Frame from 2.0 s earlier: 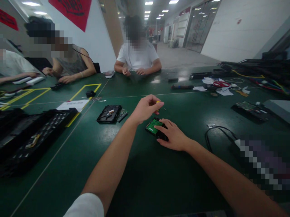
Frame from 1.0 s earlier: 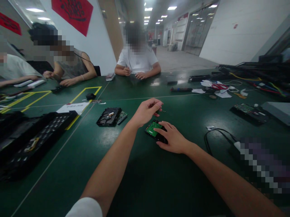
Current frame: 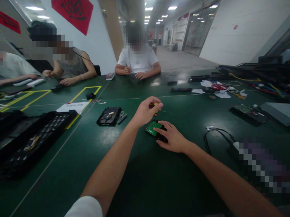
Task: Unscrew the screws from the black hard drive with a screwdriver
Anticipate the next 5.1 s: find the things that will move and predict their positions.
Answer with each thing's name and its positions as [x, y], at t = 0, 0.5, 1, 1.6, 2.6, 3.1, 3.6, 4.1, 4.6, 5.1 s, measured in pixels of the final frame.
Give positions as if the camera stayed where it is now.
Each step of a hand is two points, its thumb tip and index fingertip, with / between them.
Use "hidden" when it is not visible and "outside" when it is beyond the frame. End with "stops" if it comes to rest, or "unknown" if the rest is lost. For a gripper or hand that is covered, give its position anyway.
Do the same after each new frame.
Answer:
left hand: [163, 104]/[160, 105] [159, 102]/[163, 100] [162, 106]/[160, 103] [159, 103]/[165, 100] [161, 107]/[164, 104] [160, 104]/[163, 100] [162, 106]/[164, 102] [162, 103]/[164, 102] [161, 104]/[163, 101] [157, 104]/[161, 101]

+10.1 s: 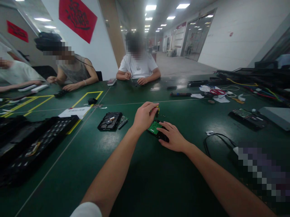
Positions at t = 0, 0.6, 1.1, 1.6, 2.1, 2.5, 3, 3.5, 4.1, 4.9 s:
left hand: [156, 108]/[160, 104] [156, 108]/[160, 104] [157, 110]/[161, 104] [157, 110]/[161, 106] [160, 112]/[157, 109] [158, 111]/[162, 107] stops

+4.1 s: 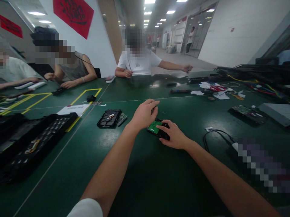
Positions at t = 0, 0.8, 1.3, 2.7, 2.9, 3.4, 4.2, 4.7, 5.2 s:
yellow and black screwdriver: hidden hidden [156, 115] [157, 110] stops

